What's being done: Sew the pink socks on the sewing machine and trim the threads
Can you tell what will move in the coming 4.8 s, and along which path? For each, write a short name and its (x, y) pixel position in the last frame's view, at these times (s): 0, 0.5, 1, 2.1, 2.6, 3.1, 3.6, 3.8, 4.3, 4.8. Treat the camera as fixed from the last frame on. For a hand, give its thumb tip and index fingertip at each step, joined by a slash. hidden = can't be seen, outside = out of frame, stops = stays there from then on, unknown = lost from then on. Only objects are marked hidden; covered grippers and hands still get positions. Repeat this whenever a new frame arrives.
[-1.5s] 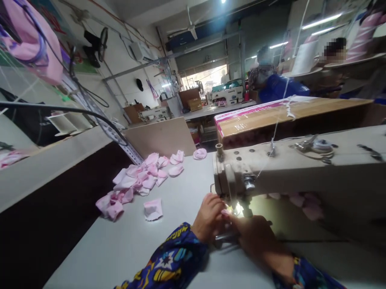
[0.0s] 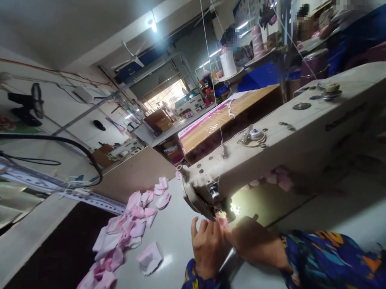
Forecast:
left hand: (219, 224)/(222, 219) (221, 228)/(226, 230) (225, 228)/(227, 232) (227, 226)/(233, 228) (225, 225)/(230, 225) (225, 225)/(231, 223) (225, 226)/(230, 220) (213, 230)/(221, 225) (218, 233)/(227, 224) (226, 233)/(232, 229)

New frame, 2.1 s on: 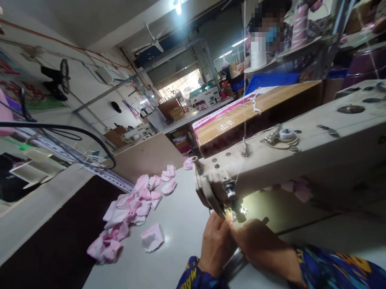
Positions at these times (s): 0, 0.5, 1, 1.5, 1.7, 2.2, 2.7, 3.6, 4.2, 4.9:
pink sock: (230, 217) (228, 215) (228, 214) (228, 214) (227, 217) (224, 212) (228, 215) (219, 213) (222, 215) (220, 212)
left hand: (232, 222)/(238, 225) (229, 221)/(234, 221) (229, 221)/(236, 220) (229, 221)/(235, 217) (218, 224)/(225, 220) (223, 227)/(232, 220) (231, 229)/(236, 226) (231, 229)/(235, 227) (228, 227)/(233, 226) (226, 220)/(228, 218)

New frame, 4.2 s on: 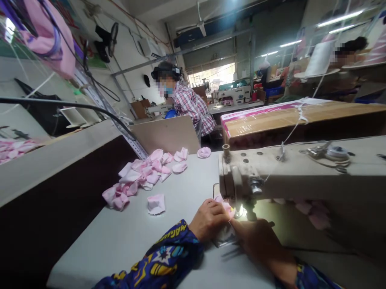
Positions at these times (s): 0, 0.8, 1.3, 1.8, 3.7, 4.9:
left hand: (229, 218)/(233, 219) (229, 211)/(231, 211) (224, 205)/(224, 211) (223, 220)/(233, 219) (229, 217)/(231, 217) (228, 220)/(234, 217)
right hand: (244, 231)/(230, 225) (237, 217)/(236, 214) (230, 209)/(227, 206) (235, 219)/(227, 217) (246, 221)/(234, 214) (243, 223)/(231, 217)

